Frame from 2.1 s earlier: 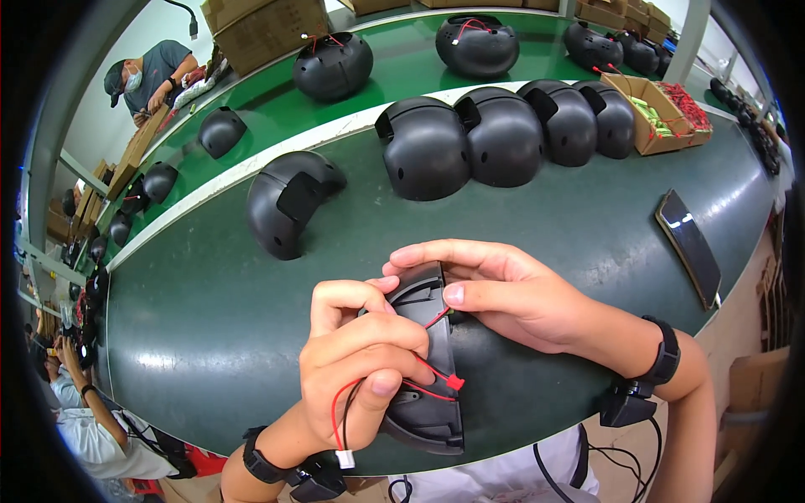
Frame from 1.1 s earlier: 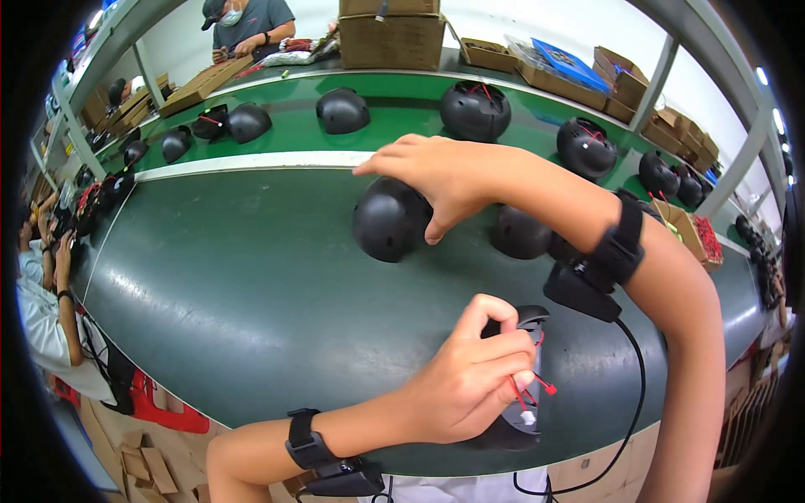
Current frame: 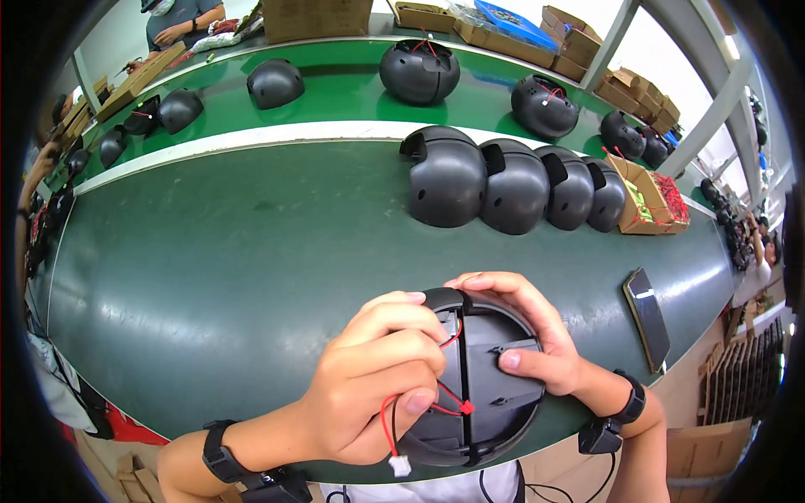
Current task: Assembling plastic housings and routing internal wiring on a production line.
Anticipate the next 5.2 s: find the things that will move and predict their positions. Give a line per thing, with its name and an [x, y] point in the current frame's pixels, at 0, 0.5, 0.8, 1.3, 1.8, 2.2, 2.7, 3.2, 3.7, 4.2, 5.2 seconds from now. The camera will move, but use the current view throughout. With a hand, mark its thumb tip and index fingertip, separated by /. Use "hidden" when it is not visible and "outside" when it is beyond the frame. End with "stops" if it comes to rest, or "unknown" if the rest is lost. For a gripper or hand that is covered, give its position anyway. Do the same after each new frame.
black housing half with red wires: [430, 377] [414, 393] [410, 399] [407, 406] [402, 369] [293, 298] [45, 172] [170, 80] [180, 70] stops
black domed housing cover: [502, 375] [489, 382] [488, 389] [484, 397] [474, 366] [349, 303] [98, 150] [174, 78] [152, 81] stops
black domed housing cover: [275, 83] [275, 83] [275, 83] [275, 83] [275, 83] [275, 83] [275, 83] [275, 83] [275, 83] [323, 88] [244, 151]
left hand: [446, 393]/[423, 393] [432, 408]/[408, 410] [419, 410]/[403, 421] [407, 413]/[394, 417] [393, 385]/[385, 374] [330, 263]/[336, 259] [263, 212]/[246, 187] [308, 241]/[283, 206] [316, 241]/[289, 202] [297, 235]/[280, 208] [287, 208]/[257, 180]
right hand: [498, 365]/[467, 279] [485, 375]/[451, 287] [481, 376]/[438, 290] [494, 392]/[447, 310] [462, 479]/[435, 382] [363, 342]/[375, 251] [265, 180]/[310, 99] [258, 99]/[305, 54] [346, 97]/[383, 46] [372, 102]/[390, 59] [280, 117]/[283, 107]

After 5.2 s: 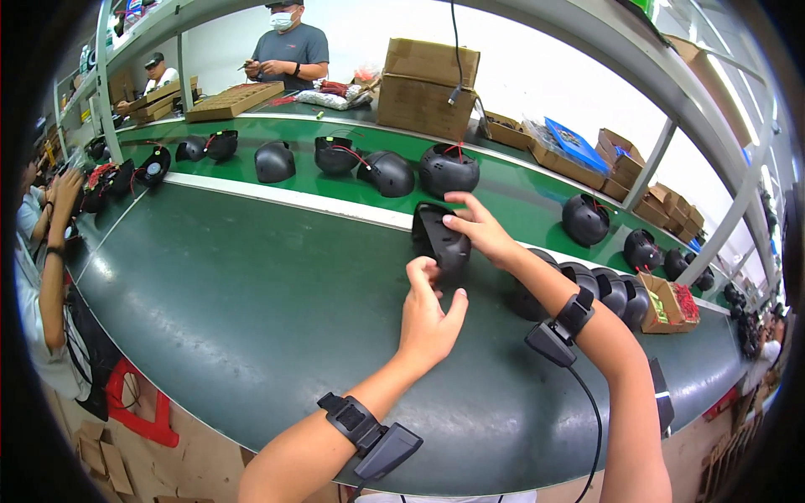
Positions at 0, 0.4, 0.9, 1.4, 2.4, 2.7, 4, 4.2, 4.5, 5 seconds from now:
black domed housing cover: [441, 240] [478, 250] [491, 296] [488, 273] stops
black housing half with red wires: [336, 155] [336, 155] [336, 155] [336, 155] [439, 260] [518, 364] [551, 366] [548, 369] [538, 372] [545, 374]
left hand: [461, 289]/[439, 263] [451, 285]/[437, 272] [454, 289]/[447, 280] [450, 289]/[443, 285] [486, 314]/[470, 285] [532, 387]/[531, 354] [539, 379]/[538, 371] [537, 378]/[540, 371] [534, 378]/[538, 372] [543, 381]/[548, 371]
right hand: [448, 216]/[444, 207] [480, 218]/[478, 215] [465, 295]/[442, 256] [397, 177]/[390, 153] [483, 239]/[473, 249] [530, 353]/[515, 362] [571, 336]/[571, 309] [549, 355]/[547, 331] [555, 351]/[553, 348] [561, 369]/[572, 363]

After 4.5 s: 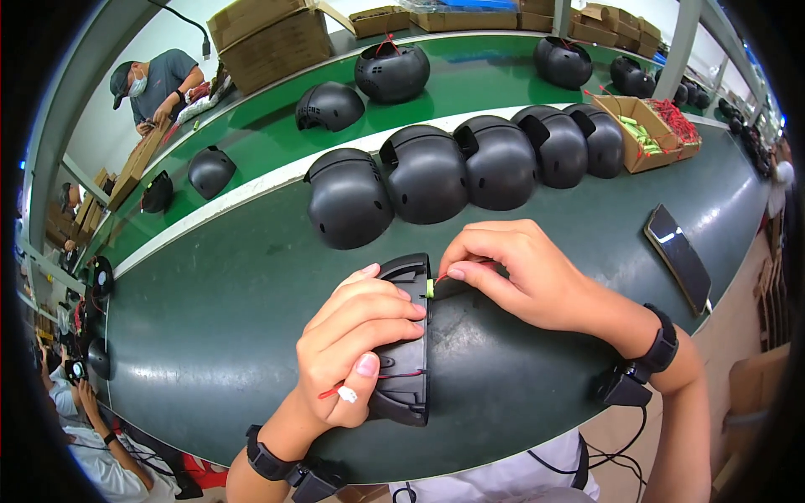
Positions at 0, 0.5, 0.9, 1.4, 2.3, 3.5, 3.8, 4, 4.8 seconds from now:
black housing half with red wires: [400, 340] [404, 345] [413, 353] [413, 347] [423, 356] [418, 361] [435, 352] stops
black domed housing cover: [330, 107] [330, 107] [330, 107] [330, 107] [330, 107] [572, 300] [545, 317] [530, 327] [521, 357]
left hand: [383, 358]/[415, 330] [396, 362]/[430, 327] [405, 370]/[444, 328] [386, 346]/[420, 306] [440, 346]/[471, 309] [436, 342]/[468, 305] [440, 343]/[468, 312] [435, 348]/[467, 310] [425, 366]/[463, 328]
right hand: [453, 278]/[454, 271] [442, 322]/[466, 304] [474, 334]/[433, 249] [440, 305]/[410, 262] [365, 81]/[377, 44] [551, 367]/[559, 299] [545, 400]/[533, 255] [525, 291]/[473, 240] [535, 320]/[462, 271]

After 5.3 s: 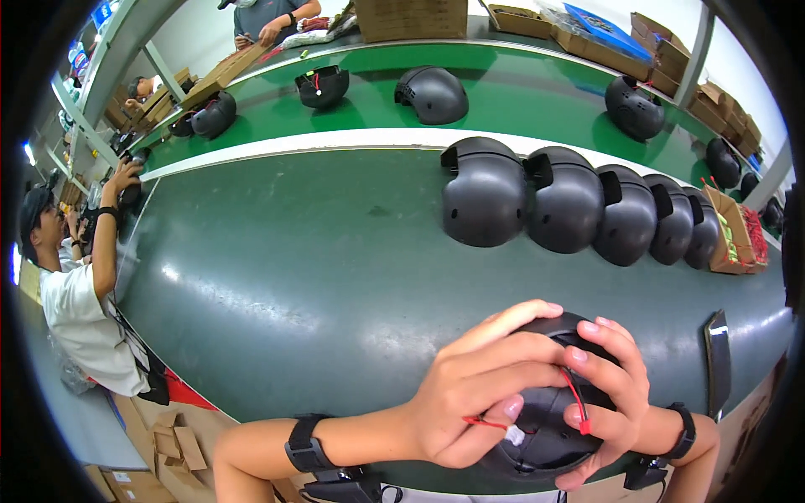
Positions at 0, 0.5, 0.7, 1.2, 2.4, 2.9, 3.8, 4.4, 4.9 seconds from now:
black housing half with red wires: [518, 396] [496, 365] [493, 361] [548, 303] [540, 79] [582, 81] stops
black domed housing cover: [576, 397] [558, 380] [554, 379] [583, 332] [551, 88] [593, 92] stops
black housing half with red wires: [322, 88] [322, 88] [322, 88] [322, 88] [322, 88] [322, 88] [311, 252] [507, 378] [505, 398]
left hand: [517, 399]/[556, 368] [500, 435]/[516, 250] [497, 438]/[514, 249] [512, 372]/[502, 238] [509, 409]/[529, 313] [522, 382]/[521, 337] [521, 373]/[510, 347] [511, 372]/[521, 321] [498, 367]/[521, 329]
right hand: [544, 494]/[562, 403] [547, 439]/[495, 386] [550, 420]/[465, 393] [615, 396]/[564, 230] [530, 100]/[530, 52] [389, 57]/[408, 50] [454, 205]/[451, 211] [534, 364]/[537, 351] [532, 362]/[547, 361]

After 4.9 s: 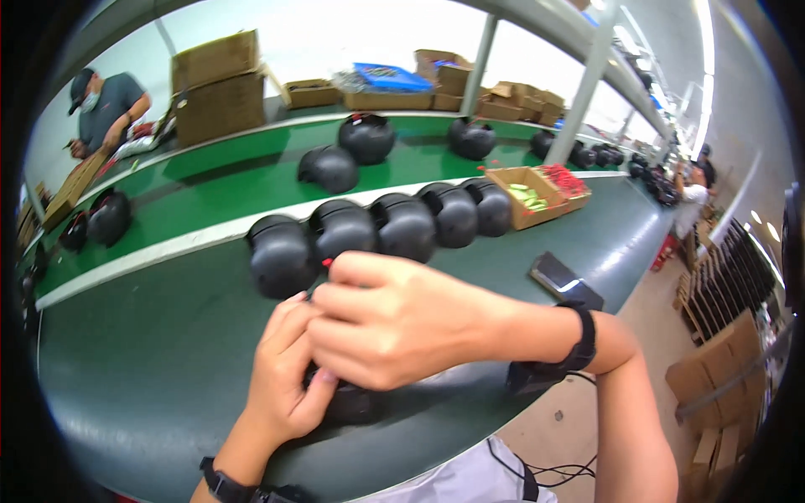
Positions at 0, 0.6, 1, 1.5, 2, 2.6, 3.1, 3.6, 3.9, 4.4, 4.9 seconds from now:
black housing half with red wires: [342, 377] [333, 358] [325, 357] [325, 354] [326, 354] [336, 357] [338, 357] [343, 361] [347, 353] [335, 333] [325, 341]
black domed housing cover: [328, 169] [328, 169] [328, 169] [328, 169] [328, 169] [328, 169] [328, 169] [328, 169] [328, 169] [407, 164] [412, 251]
left hand: [338, 368]/[341, 334] [334, 362]/[347, 336] [336, 370]/[350, 348] [330, 373]/[347, 350] [328, 369]/[345, 350] [328, 369]/[355, 342] [324, 368]/[348, 337] [335, 371]/[355, 340] [339, 370]/[357, 344] [358, 380]/[370, 353] [346, 372]/[365, 343]
right hand: [355, 349]/[362, 341] [339, 353]/[318, 308] [351, 228]/[348, 222] [382, 308]/[391, 301] [392, 344]/[400, 335] [362, 337]/[325, 297] [354, 321]/[322, 297] [358, 334]/[326, 304] [366, 270]/[331, 231] [397, 174]/[409, 147] [447, 280]/[435, 227]

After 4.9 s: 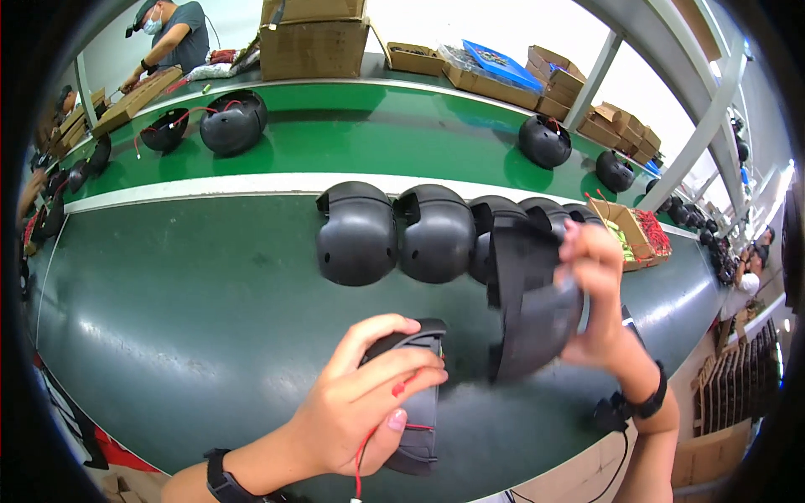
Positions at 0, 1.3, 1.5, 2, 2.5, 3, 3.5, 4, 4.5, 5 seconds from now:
black housing half with red wires: [410, 396] [408, 399] [397, 396] [375, 388] [379, 364] [431, 103] [474, 142] [478, 131] hidden hidden
black domed housing cover: [535, 296] [475, 394] [454, 391] [414, 426] [397, 406] [464, 103] [490, 147] [492, 135] hidden hidden
black housing half with red wires: [165, 131] [165, 131] [165, 131] [165, 131] [165, 131] [165, 131] [165, 131] [165, 131] [165, 131] [223, 131]
left hand: [406, 408]/[434, 374] [427, 437]/[437, 378] [420, 443]/[433, 354] [388, 420]/[339, 304] [309, 287]/[349, 270] [343, 313]/[380, 303] [406, 377]/[418, 348] [424, 373]/[425, 353] [434, 373]/[408, 379] [465, 355]/[461, 333]
right hand: [536, 319]/[557, 266] [490, 428]/[456, 308] [491, 417]/[445, 325] [454, 448]/[404, 358] [475, 412]/[346, 345] [485, 128]/[467, 74] [475, 166]/[464, 111] [482, 142]/[493, 104] [236, 66]/[251, 72] [227, 109]/[246, 111]

